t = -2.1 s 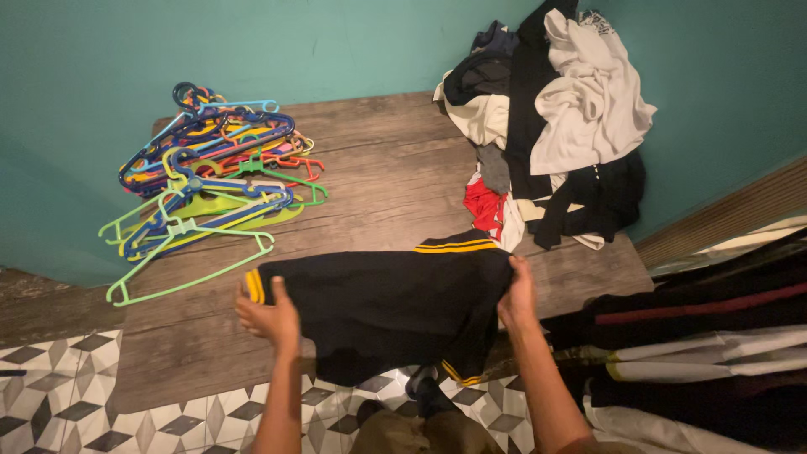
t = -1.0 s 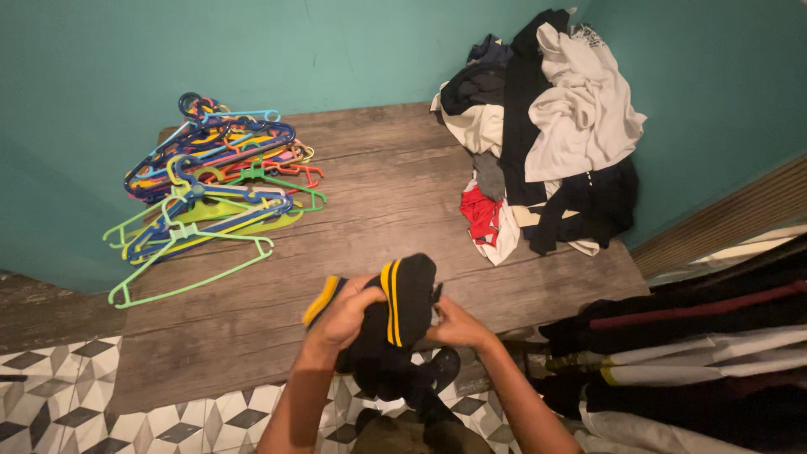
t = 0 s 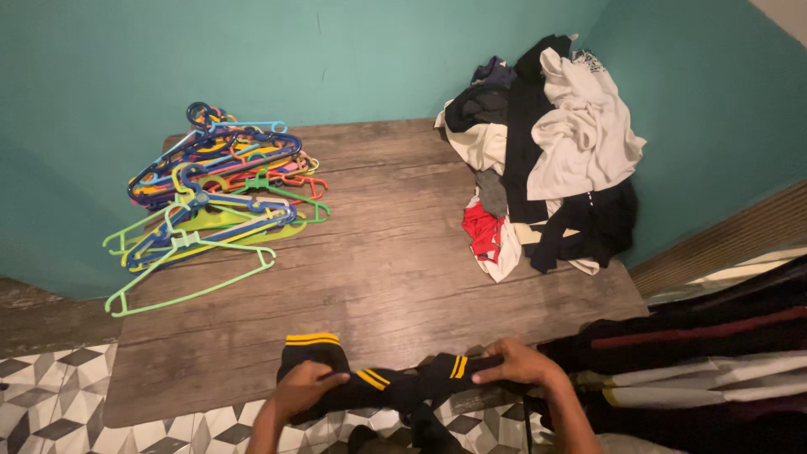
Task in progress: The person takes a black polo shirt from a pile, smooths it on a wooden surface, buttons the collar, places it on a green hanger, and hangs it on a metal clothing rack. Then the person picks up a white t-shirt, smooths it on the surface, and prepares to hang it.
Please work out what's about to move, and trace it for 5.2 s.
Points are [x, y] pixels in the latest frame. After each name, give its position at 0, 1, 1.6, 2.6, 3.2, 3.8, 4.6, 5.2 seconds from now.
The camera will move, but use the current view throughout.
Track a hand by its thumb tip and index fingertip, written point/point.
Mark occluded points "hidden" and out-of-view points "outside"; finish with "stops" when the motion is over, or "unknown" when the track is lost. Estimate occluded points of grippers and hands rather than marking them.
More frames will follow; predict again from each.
black polo shirt with yellow trim: [397, 391] [392, 358] [398, 332] [400, 339] [399, 338] [395, 322] [397, 282] [402, 298]
left hand: [346, 370]/[323, 385] [273, 329]/[278, 327] [274, 281]/[270, 276] [284, 294]/[278, 294] [270, 305]/[259, 298] [282, 281]/[272, 279] [287, 246]/[280, 243] [285, 281]/[276, 269]
right hand: [477, 375]/[483, 357] [514, 315]/[511, 306] [520, 278]/[509, 269] [518, 271]/[526, 274] [527, 286]/[524, 263] [501, 280]/[506, 252] [483, 238]/[483, 217] [512, 262]/[521, 237]

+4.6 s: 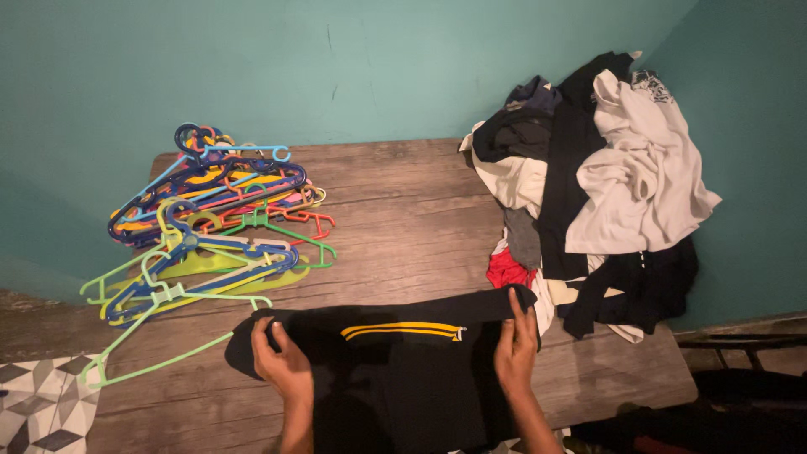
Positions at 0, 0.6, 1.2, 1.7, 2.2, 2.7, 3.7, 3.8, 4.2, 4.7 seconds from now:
black polo shirt with yellow trim: [403, 376] [408, 415] [420, 400] [421, 302] [414, 268] [416, 290] [418, 330] stops
left hand: [275, 323]/[267, 318] [265, 384]/[255, 370] [275, 349]/[264, 338] [298, 234]/[287, 225] [362, 294]/[340, 274] [345, 347]/[328, 330] [340, 443]/[333, 434] [311, 442]/[306, 433] outside/[311, 442] outside/[303, 435]
right hand: [510, 320]/[512, 293] [548, 368]/[561, 338] [541, 339]/[555, 305] [514, 230]/[528, 201] [460, 258]/[468, 230] [485, 336]/[491, 309] [536, 418]/[536, 406] [559, 414]/[561, 402] [542, 416]/[550, 401] [566, 413]/[571, 397]

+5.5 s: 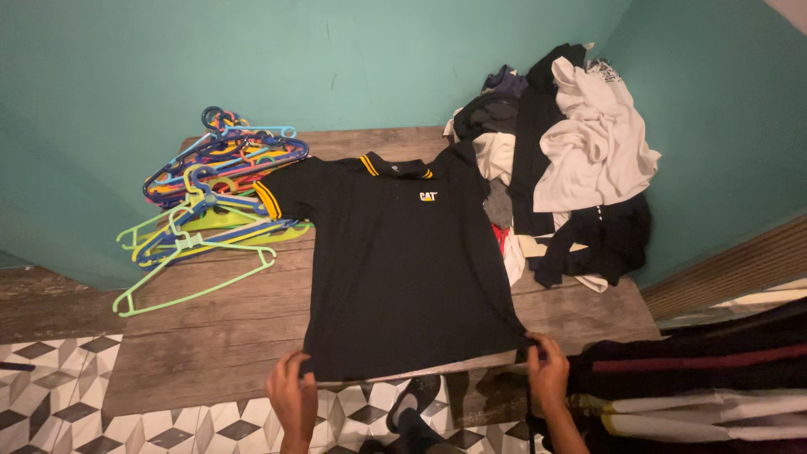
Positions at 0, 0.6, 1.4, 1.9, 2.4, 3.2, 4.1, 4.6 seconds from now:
left hand: [306, 375]/[303, 358] [308, 378]/[304, 367] [303, 379]/[301, 367] [304, 380]/[304, 371] [304, 383]/[304, 374] [377, 364]/[358, 330] [354, 304]/[343, 283] [364, 251]/[353, 229]
right hand: [534, 348]/[531, 334] [548, 355]/[549, 340] [535, 348]/[536, 325] [537, 346]/[542, 328] [543, 352]/[541, 335] [453, 352]/[457, 322] [418, 321]/[420, 293] [397, 269]/[402, 241]

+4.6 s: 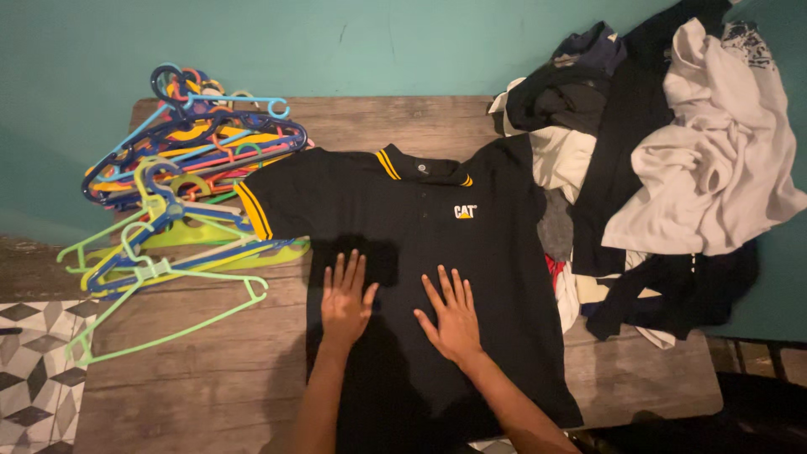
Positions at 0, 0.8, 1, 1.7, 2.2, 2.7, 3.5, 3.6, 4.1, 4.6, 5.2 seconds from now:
black polo shirt with yellow trim: [426, 293] [427, 275] [428, 265] [428, 245] [425, 232] [425, 224] [427, 217] [427, 219] [424, 218] [427, 239] [427, 280]
left hand: [378, 284]/[365, 254] [395, 264]/[371, 229] [396, 259]/[371, 225] [385, 149]/[387, 131] [387, 136]/[381, 126] [407, 131]/[386, 117] [411, 157]/[393, 130] [414, 157]/[394, 128] [406, 198]/[387, 170] [410, 293]/[381, 261] [399, 353]/[366, 317]
right hand: [418, 312]/[427, 276] [428, 255]/[439, 220] [429, 251]/[440, 216] [461, 158]/[463, 146] [452, 125]/[456, 115] [447, 123]/[454, 109] [432, 155]/[443, 123] [430, 155]/[442, 122] [438, 184]/[454, 152] [456, 287]/[469, 255] [460, 329]/[473, 297]

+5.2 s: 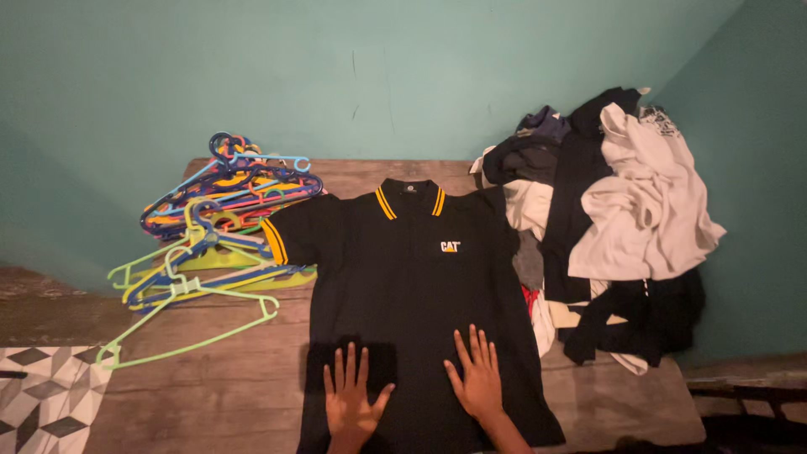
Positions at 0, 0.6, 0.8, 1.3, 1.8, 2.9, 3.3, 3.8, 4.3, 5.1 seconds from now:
black polo shirt with yellow trim: [416, 315] [420, 333] [418, 332] [420, 326] [427, 315] [423, 294] [422, 294] [423, 291] [423, 286] [424, 284]
left hand: [391, 383]/[361, 348] [388, 449]/[354, 406] [389, 446]/[353, 407] [412, 415]/[379, 378] [428, 349]/[403, 317] [415, 257]/[409, 246] [417, 230]/[414, 231] [415, 229]/[412, 231] [415, 229]/[412, 229] [419, 240]/[415, 234]
right hand: [448, 363]/[459, 332] [467, 428]/[479, 393] [467, 431]/[481, 397] [464, 414]/[476, 380] [453, 348]/[460, 318] [422, 253]/[426, 239] [421, 231]/[423, 225] [419, 227]/[420, 217] [420, 226]/[420, 220] [425, 238]/[426, 230]

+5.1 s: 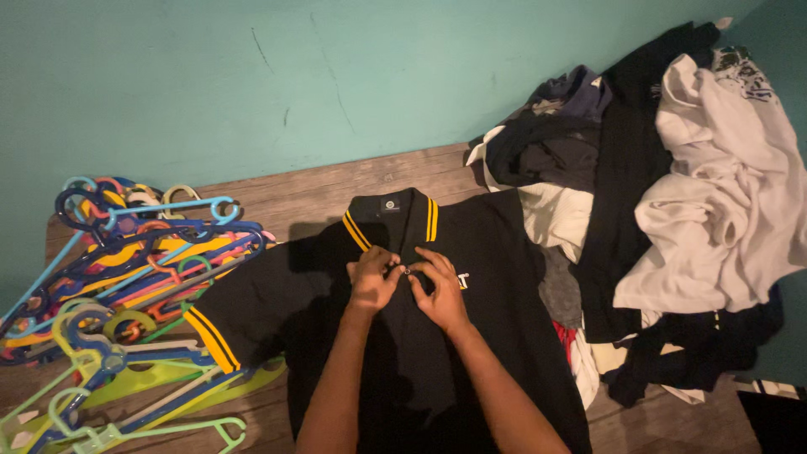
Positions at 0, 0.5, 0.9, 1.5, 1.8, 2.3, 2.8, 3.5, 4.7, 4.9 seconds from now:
black polo shirt with yellow trim: [420, 340] [422, 340] [422, 340] [421, 338] [420, 338] [420, 339] [421, 338] [423, 344] [425, 410] [422, 429]
left hand: [404, 270]/[399, 261] [402, 270]/[399, 263] [404, 267]/[399, 261] [402, 269]/[397, 263] [401, 269]/[397, 263] [402, 270]/[397, 262] [398, 270]/[408, 264] [419, 345]/[399, 310] outside outside
right hand: [414, 279]/[414, 268] [412, 275]/[415, 268] [413, 273]/[415, 267] [413, 270]/[414, 264] [411, 274]/[415, 265] [411, 274]/[414, 267] [406, 281]/[419, 272] [410, 278]/[422, 264] [434, 446]/[448, 403] outside

